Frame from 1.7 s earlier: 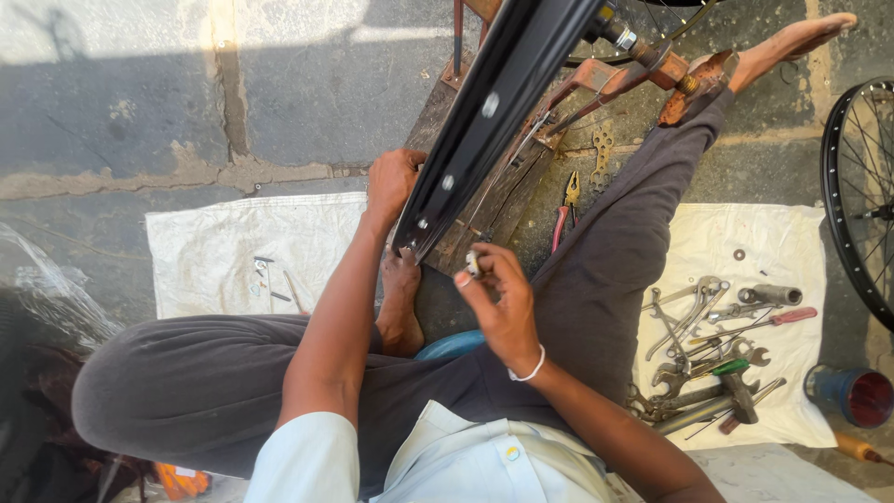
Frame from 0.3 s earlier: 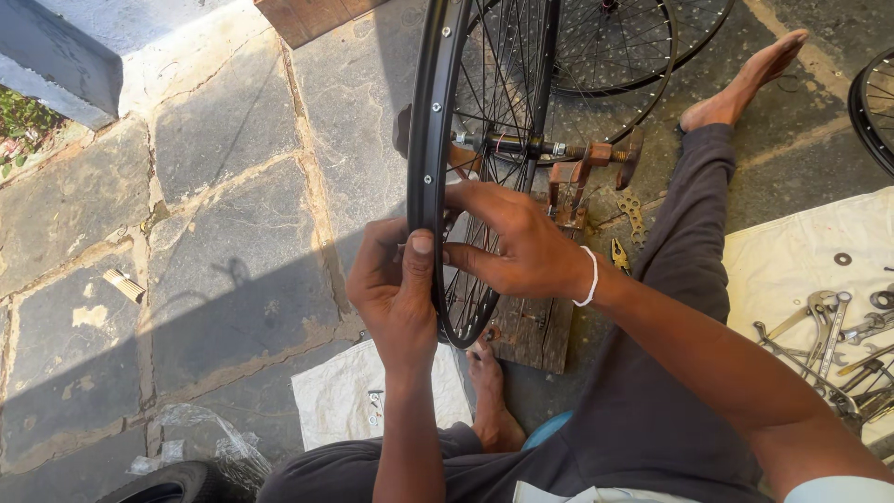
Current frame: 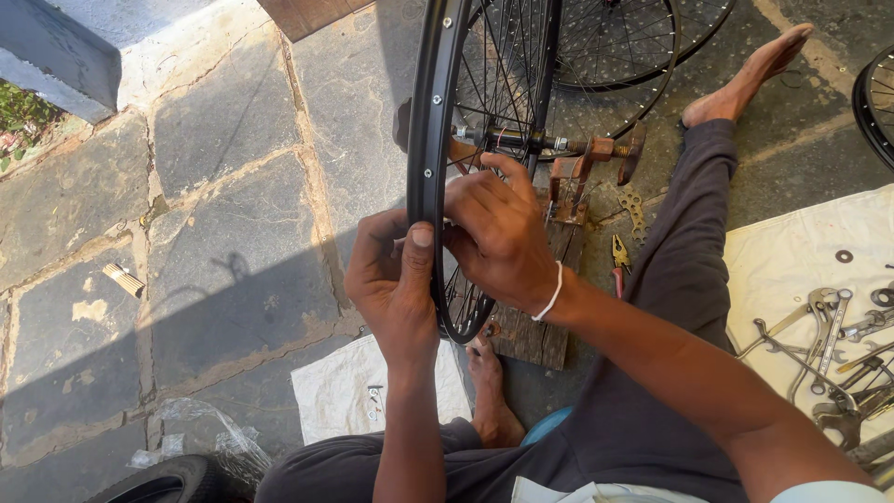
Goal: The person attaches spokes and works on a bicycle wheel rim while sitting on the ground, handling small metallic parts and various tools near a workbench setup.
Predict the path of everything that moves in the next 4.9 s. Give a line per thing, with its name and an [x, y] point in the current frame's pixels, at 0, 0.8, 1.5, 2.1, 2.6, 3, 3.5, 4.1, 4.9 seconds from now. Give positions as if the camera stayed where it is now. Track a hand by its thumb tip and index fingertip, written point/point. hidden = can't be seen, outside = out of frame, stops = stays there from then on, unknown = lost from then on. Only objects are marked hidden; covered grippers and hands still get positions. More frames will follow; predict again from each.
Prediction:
black spoked bicycle wheel: [482, 142] [487, 142] [448, 202] [422, 219] [428, 216] [424, 217] [420, 222] [424, 228] [454, 230]
left hand: [424, 231]/[419, 220] [422, 183]/[422, 175] [361, 338]/[377, 333] [422, 335]/[426, 335] [428, 331]/[433, 335] [431, 332]/[436, 337] [439, 337]/[437, 332] [474, 334]/[454, 321] [429, 274]/[398, 254]
right hand: [437, 223]/[432, 202] [449, 197]/[449, 169] [536, 275]/[550, 293] [502, 264]/[526, 285] stops

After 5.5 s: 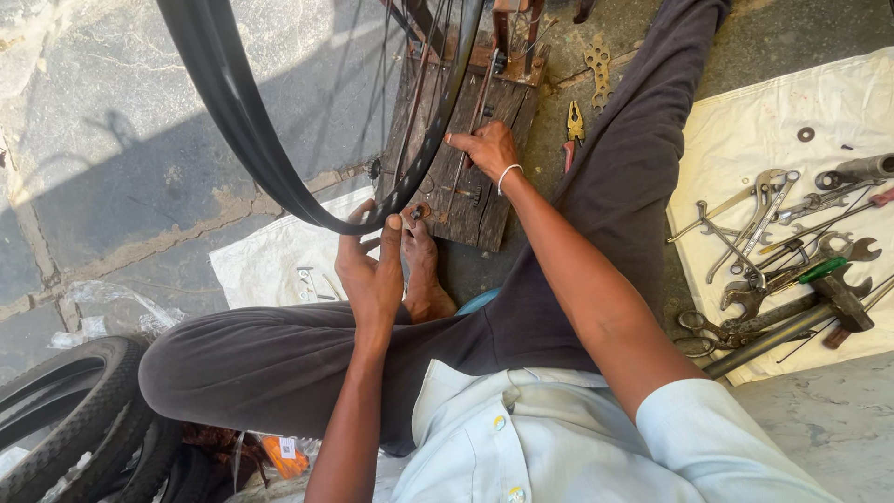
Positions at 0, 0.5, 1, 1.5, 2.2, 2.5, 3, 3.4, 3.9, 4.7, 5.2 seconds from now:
black spoked bicycle wheel: [332, 81] [332, 83] [337, 71] [340, 79] [328, 50] outside outside outside outside [349, 6] [329, 23]
small round spoke wrench: hidden hidden hidden hidden [385, 183] [296, 112] [340, 38] outside outside hidden hidden
left hand: [395, 220]/[368, 203] [295, 206]/[285, 193] [297, 83]/[264, 81] [395, 213]/[375, 201] [373, 236]/[323, 205] [332, 171]/[269, 120] [308, 139]/[253, 91] [295, 111]/[232, 44] outside [330, 214]/[341, 216] [346, 211]/[356, 213]
right hand: [444, 138]/[474, 156] [444, 137]/[472, 157] [443, 133]/[473, 154] [442, 136]/[471, 157] [392, 204]/[391, 171] [330, 155]/[286, 95] [291, 109]/[275, 64] [271, 78]/[257, 16] outside [435, 138]/[469, 166] [435, 141]/[470, 162]

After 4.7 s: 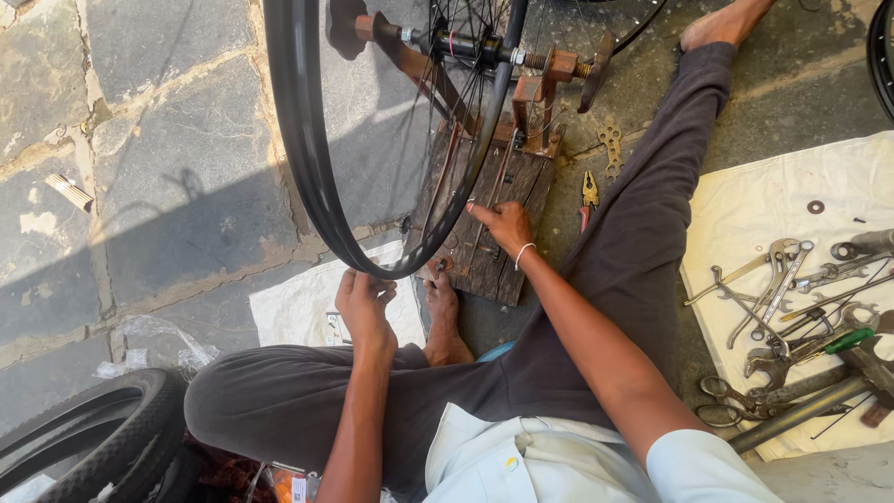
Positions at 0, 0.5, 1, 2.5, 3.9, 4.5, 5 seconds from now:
black spoked bicycle wheel: [395, 95] [378, 108] [374, 113] [379, 114] [376, 122] [395, 110] [413, 59]
small round spoke wrench: hidden hidden hidden hidden hidden [469, 182] [342, 166]
left hand: [364, 265]/[374, 267] [379, 263]/[387, 266] [385, 263]/[392, 266] [393, 258]/[381, 255] [420, 265]/[402, 255] [350, 265]/[363, 255] [316, 193]/[323, 178]
right hand: [462, 202]/[491, 227] [461, 204]/[493, 224] [461, 204]/[493, 223] [461, 206]/[492, 224] [462, 205]/[494, 224] [460, 204]/[470, 195] [353, 215]/[326, 153]

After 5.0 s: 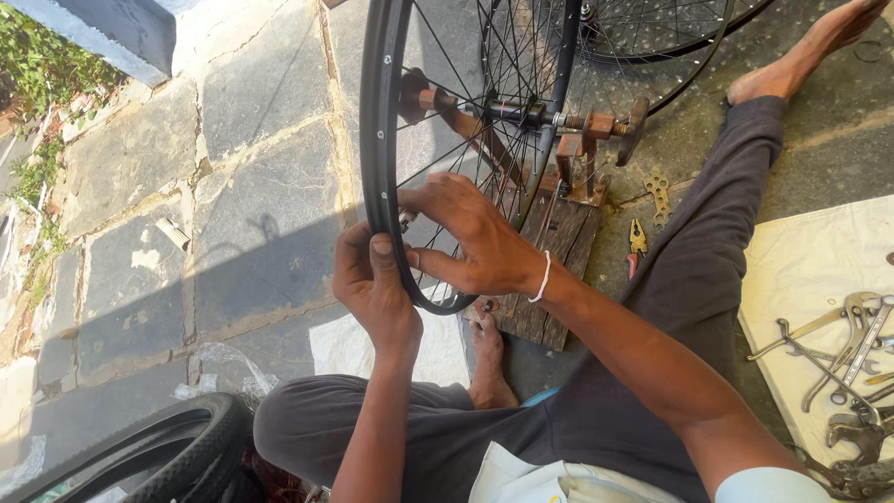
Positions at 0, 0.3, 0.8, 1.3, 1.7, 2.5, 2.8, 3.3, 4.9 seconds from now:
black spoked bicycle wheel: [468, 129] [464, 132] [459, 137] [463, 135] [452, 179] [400, 221] [375, 234] [375, 238] hidden
small round spoke wrench: [405, 217] [405, 234] [409, 241] [417, 168] [562, 202] [512, 269] stops
left hand: [382, 239]/[387, 226] [376, 244]/[399, 246] [375, 244]/[403, 236] [381, 165]/[382, 162] [372, 254]/[408, 240] [440, 319]/[444, 317] stops
right hand: [412, 259]/[393, 206] [410, 252]/[396, 215] [418, 255]/[400, 217] [409, 175]/[413, 156] [557, 216]/[562, 210] [509, 282]/[512, 271] stops

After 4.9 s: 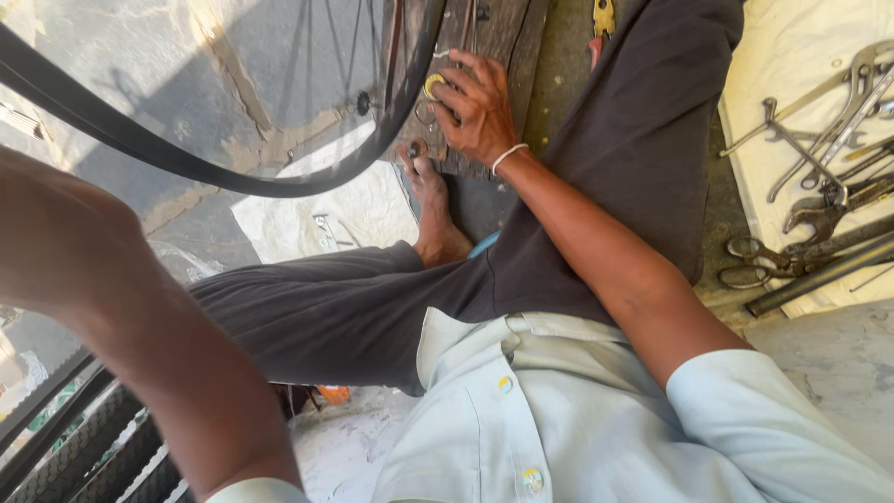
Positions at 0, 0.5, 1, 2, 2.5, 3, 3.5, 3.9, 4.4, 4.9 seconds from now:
black spoked bicycle wheel: hidden [238, 62] [236, 62] outside outside outside [304, 10] [295, 28] [287, 77] [278, 79]
small round spoke wrench: [436, 87] [435, 88] [436, 87] [141, 12] [111, 0] outside [453, 27] [444, 77] stops
right hand: [432, 105]/[434, 89] [434, 105]/[434, 89] [437, 107]/[438, 92] [191, 69]/outside [128, 35]/outside outside [446, 50]/[453, 30] [448, 96]/[446, 80] stops

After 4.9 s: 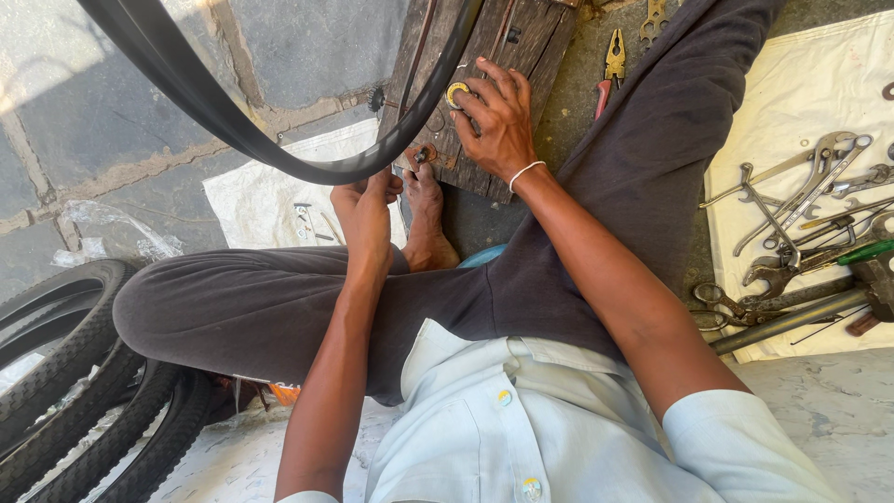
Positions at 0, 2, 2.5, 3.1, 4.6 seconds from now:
black spoked bicycle wheel: [296, 63] [309, 63] [300, 59] [302, 57] outside
small round spoke wrench: [458, 95] [457, 96] [458, 95] [458, 95] [308, 94]
left hand: [382, 160]/[392, 168] [170, 56]/[117, 46] [386, 160]/[365, 142] [221, 87]/[140, 45] [339, 162]/[276, 118]
right hand: [458, 112]/[457, 99] [457, 113]/[457, 99] [457, 113]/[457, 99] [457, 112]/[458, 98] [336, 130]/[305, 82]

